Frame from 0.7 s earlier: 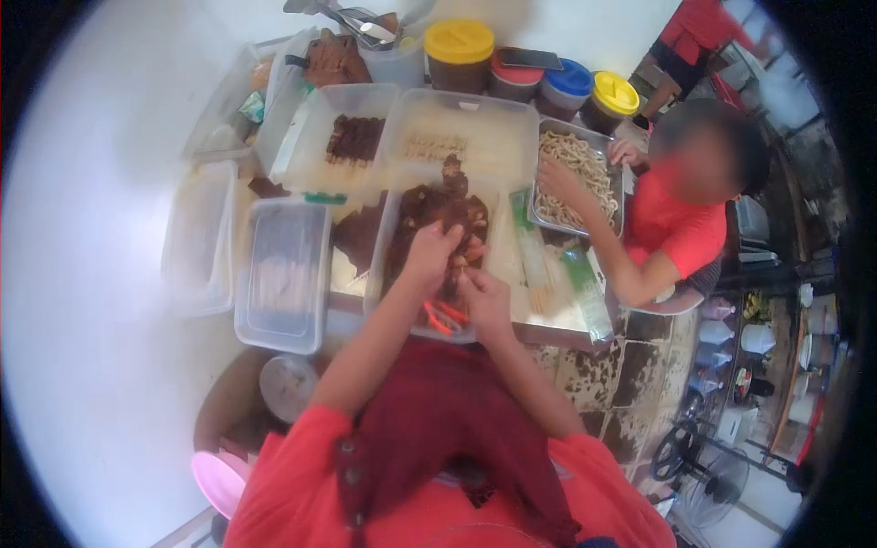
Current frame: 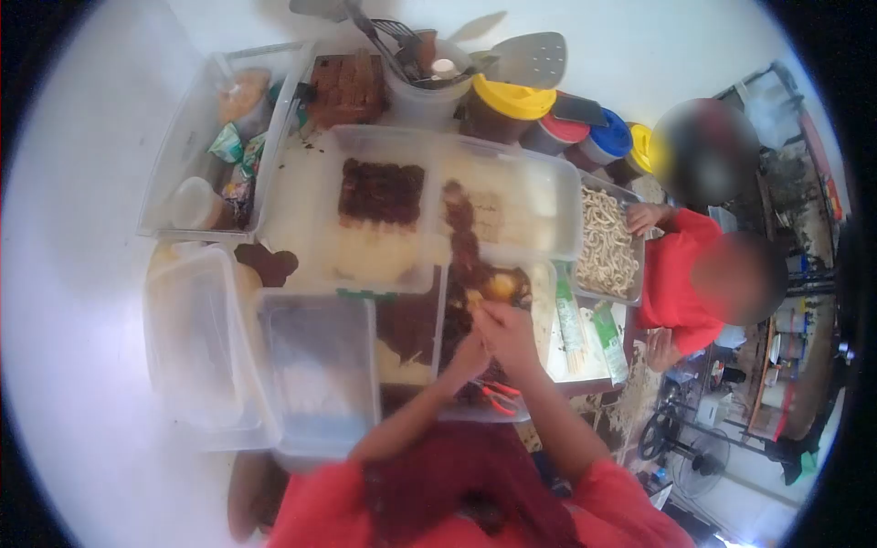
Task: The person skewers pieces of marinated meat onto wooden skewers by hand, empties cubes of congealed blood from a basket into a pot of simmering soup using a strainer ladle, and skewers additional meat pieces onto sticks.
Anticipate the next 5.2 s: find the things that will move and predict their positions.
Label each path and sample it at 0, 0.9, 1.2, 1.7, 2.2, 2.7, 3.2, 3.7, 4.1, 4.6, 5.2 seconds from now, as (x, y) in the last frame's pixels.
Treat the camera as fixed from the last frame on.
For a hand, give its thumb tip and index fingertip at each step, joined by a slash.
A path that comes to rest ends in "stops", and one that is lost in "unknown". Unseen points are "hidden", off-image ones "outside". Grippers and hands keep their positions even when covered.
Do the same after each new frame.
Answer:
skewer loaded with dark marinated meat: (465, 244) (367, 194) (397, 198) hidden hidden hidden hidden hidden hidden hidden hidden
thin wooden skewer: hidden hidden hidden hidden (587, 364) (608, 461) (579, 381) (547, 383) (553, 387) (549, 386) (530, 357)
small piece of marinated meat: hidden hidden hidden hidden hidden (513, 305) (496, 325) (506, 330) (509, 333) (516, 339) (519, 344)
left hand: (497, 342)/(499, 335) (492, 371)/(493, 361) (493, 370)/(495, 358) (484, 364)/(485, 357) (533, 314)/(536, 302) (523, 314)/(519, 306) (504, 324)/(502, 319) (500, 320)/(510, 319) (504, 321)/(513, 321) (513, 325)/(520, 329) (514, 327)/(524, 333)
right hand: (475, 312)/(476, 313) (351, 227)/(362, 233) (401, 254)/(406, 253) (586, 364)/(589, 362) (593, 383)/(592, 382) (665, 452)/(662, 451) (587, 418)/(578, 413) (567, 420)/(560, 413) (572, 422)/(566, 423) (564, 419)/(557, 415) (537, 389)/(530, 392)

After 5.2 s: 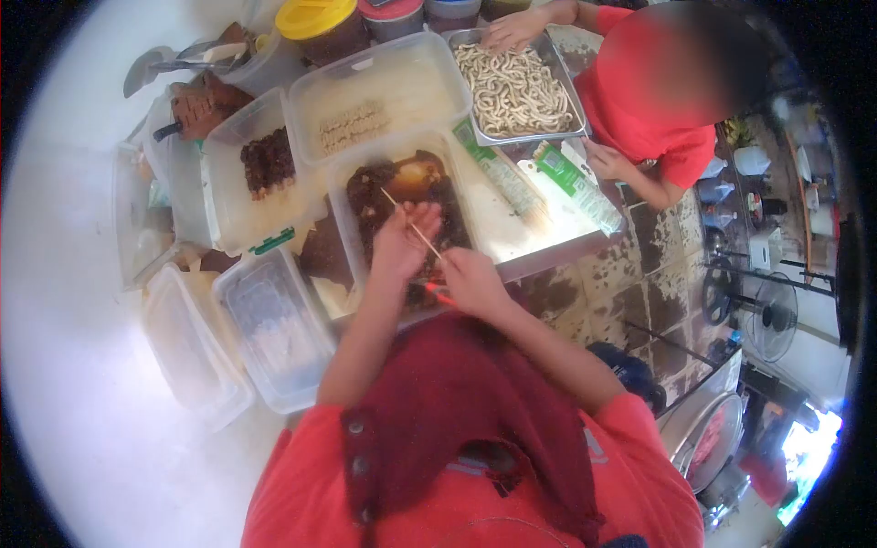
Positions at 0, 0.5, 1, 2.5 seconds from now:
thin wooden skewer: (417, 229) (442, 215) (463, 222) (467, 231)
small piece of marinated meat: (410, 222) (461, 238) (484, 249) (494, 262)
left hand: (396, 207)/(408, 208) (421, 270)/(413, 259) (427, 259)/(420, 260) (430, 253)/(424, 238)
right hand: (442, 262)/(443, 268) (470, 249)/(468, 253) (495, 262)/(493, 264) (505, 274)/(504, 276)

